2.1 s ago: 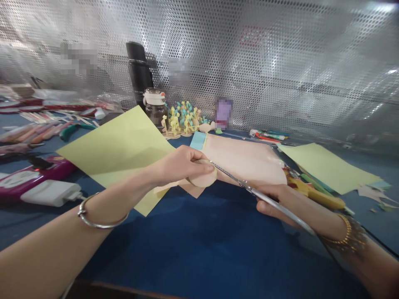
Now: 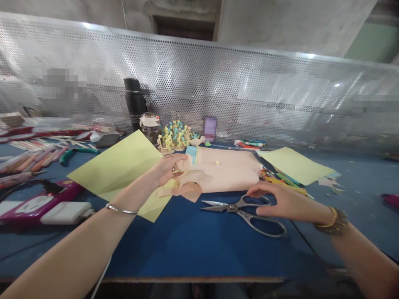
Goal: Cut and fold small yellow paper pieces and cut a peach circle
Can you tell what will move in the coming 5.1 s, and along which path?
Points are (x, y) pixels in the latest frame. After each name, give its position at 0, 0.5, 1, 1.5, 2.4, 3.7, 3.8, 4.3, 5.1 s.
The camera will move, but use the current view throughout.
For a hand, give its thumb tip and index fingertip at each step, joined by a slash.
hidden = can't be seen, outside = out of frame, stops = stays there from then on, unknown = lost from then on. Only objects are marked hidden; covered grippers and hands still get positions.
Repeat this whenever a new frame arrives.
peach paper circle: (183, 163) (183, 161) (178, 157) (188, 158) (185, 148) (182, 146) (184, 149) (192, 156) (204, 162)
peach sheet with cut-out holes: (221, 176) (223, 176) (225, 172) (220, 183) (214, 183) (228, 163) (227, 163) (225, 158) (229, 161)
left hand: (190, 156)/(187, 157) (189, 154)/(186, 155) (182, 149)/(180, 151) (190, 154)/(188, 155) (186, 149)/(182, 153) (185, 149)/(180, 152) (187, 151)/(183, 154) (192, 158)/(189, 160) (203, 163)/(200, 163)
right hand: (255, 210)/(248, 196) (256, 176)/(256, 167) (251, 150)/(251, 146) (248, 165)/(247, 161) (232, 207)/(226, 202) (240, 171)/(234, 173) (238, 169)/(231, 170) (215, 165)/(213, 167) (273, 222)/(260, 211)

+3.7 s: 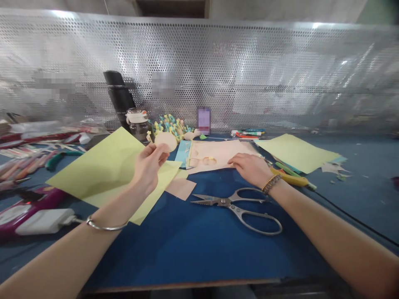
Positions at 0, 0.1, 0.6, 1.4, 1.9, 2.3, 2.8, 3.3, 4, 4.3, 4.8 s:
peach paper circle: (166, 142) (169, 144) (179, 152) (193, 158) (202, 172) (204, 172) (211, 183) (209, 196) stops
large creased yellow sheet: (109, 170) (109, 170) (109, 170) (109, 170) (109, 170) (109, 170) (109, 170) (118, 169) (125, 185) (121, 177) (99, 170)
left hand: (169, 145)/(164, 149) (172, 146)/(168, 150) (179, 154)/(177, 156) (191, 158)/(189, 158) (200, 171)/(197, 163) (202, 171)/(199, 163) (196, 167)/(197, 162) (178, 180)/(182, 167) (163, 157)/(162, 154) (176, 182)/(170, 181) (142, 143)/(138, 143)
right hand: (234, 164)/(228, 166) (232, 162)/(225, 164) (209, 159)/(207, 161) (268, 217)/(254, 207) (201, 277)/(204, 284) unknown

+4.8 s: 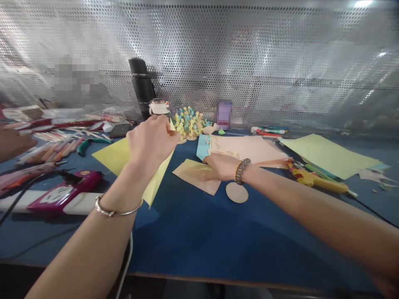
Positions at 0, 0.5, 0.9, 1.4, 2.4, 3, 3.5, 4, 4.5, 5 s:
large creased yellow sheet: (128, 158) (134, 161) (133, 162) (133, 161) (134, 162) (145, 165) (143, 160) (157, 163) stops
small yellow paper rectangle: (196, 169) (195, 171) (196, 171) (196, 171) (196, 170) (201, 176) (238, 133) (260, 136) (231, 185) (231, 190)
left hand: (173, 133)/(167, 133) (179, 142)/(175, 141) (180, 143)/(177, 143) (182, 144)/(179, 143) (183, 146)/(181, 145) (203, 165)/(193, 159) (204, 166)/(199, 149) (237, 176)/(234, 165) (238, 186)/(228, 178) (224, 189)/(222, 160)
right hand: (203, 178)/(208, 171) (203, 181)/(206, 170) (203, 182)/(206, 169) (201, 182)/(204, 172) (201, 186)/(205, 172) (200, 178)/(210, 172) (241, 141)/(241, 147) (267, 150)/(266, 157) (251, 200)/(238, 174) (250, 202)/(239, 203)

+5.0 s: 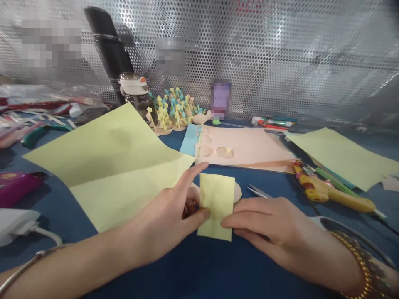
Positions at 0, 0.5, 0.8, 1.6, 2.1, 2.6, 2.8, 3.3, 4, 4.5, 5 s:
small yellow paper rectangle: (216, 206) (218, 213) (220, 217) (228, 211) (227, 216) (225, 214) (221, 229) stops
green folded paper circle: (216, 121) (216, 121) (216, 121) (216, 121) (216, 121) (214, 120) (212, 129) (215, 191) (216, 201) (220, 195) (218, 198)
left hand: (205, 209)/(206, 165) (203, 213)/(210, 169) (204, 215)/(211, 169) (213, 238)/(218, 241) (211, 236)/(215, 241) (210, 236)/(217, 239) (204, 188)/(208, 187) (215, 193)/(221, 187) (215, 200)/(220, 191) (219, 195)/(213, 191) (217, 196)/(221, 189)
right hand: (240, 231)/(223, 233) (229, 245)/(226, 245) (232, 246)/(230, 250) (229, 245)/(226, 249) (225, 119)/(223, 118) (213, 119)/(214, 117) (215, 126)/(214, 128) (224, 196)/(225, 197) (224, 208)/(236, 201) (237, 189)/(234, 180) (229, 201)/(223, 181)

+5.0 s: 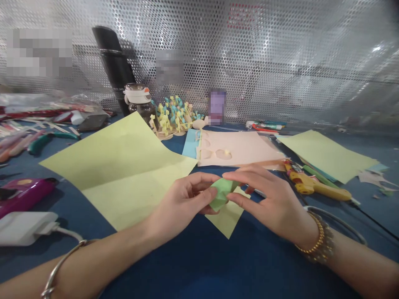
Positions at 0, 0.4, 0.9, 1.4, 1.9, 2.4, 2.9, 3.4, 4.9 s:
left hand: (222, 189)/(224, 184) (217, 183)/(228, 186) (217, 179)/(228, 195) (207, 171)/(211, 178) (217, 188)/(213, 176) (221, 192)/(216, 175) (214, 182)/(223, 177) (224, 194)/(223, 184) (221, 197)/(224, 209)
right hand: (231, 193)/(225, 177) (234, 194)/(225, 180) (239, 194)/(231, 183) (243, 197)/(232, 206) (240, 196)/(230, 205) (239, 192)/(228, 198) (233, 196)/(235, 196) (227, 199)/(229, 185) (231, 194)/(222, 184)

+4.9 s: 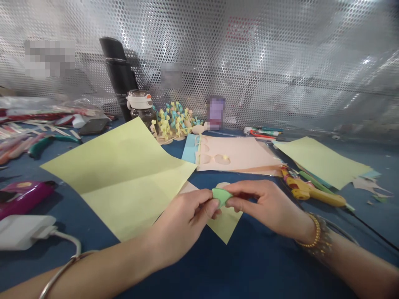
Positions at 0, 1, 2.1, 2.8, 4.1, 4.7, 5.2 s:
small yellow paper rectangle: (225, 222) (225, 217) (225, 215) (230, 219) (221, 220) (221, 220) (218, 211)
green folded paper circle: (221, 197) (248, 141) stops
left hand: (220, 202)/(222, 214) (217, 219)/(220, 208) (218, 230)/(218, 217) (219, 222)/(220, 193) (206, 226)/(221, 237) (211, 230)/(221, 237) (225, 236)/(229, 244)
right hand: (229, 199)/(221, 189) (232, 224)/(230, 216) (235, 196)/(230, 183) (238, 186)/(236, 189) (234, 238)/(233, 245) (236, 239)/(232, 243) (236, 235)/(234, 241)

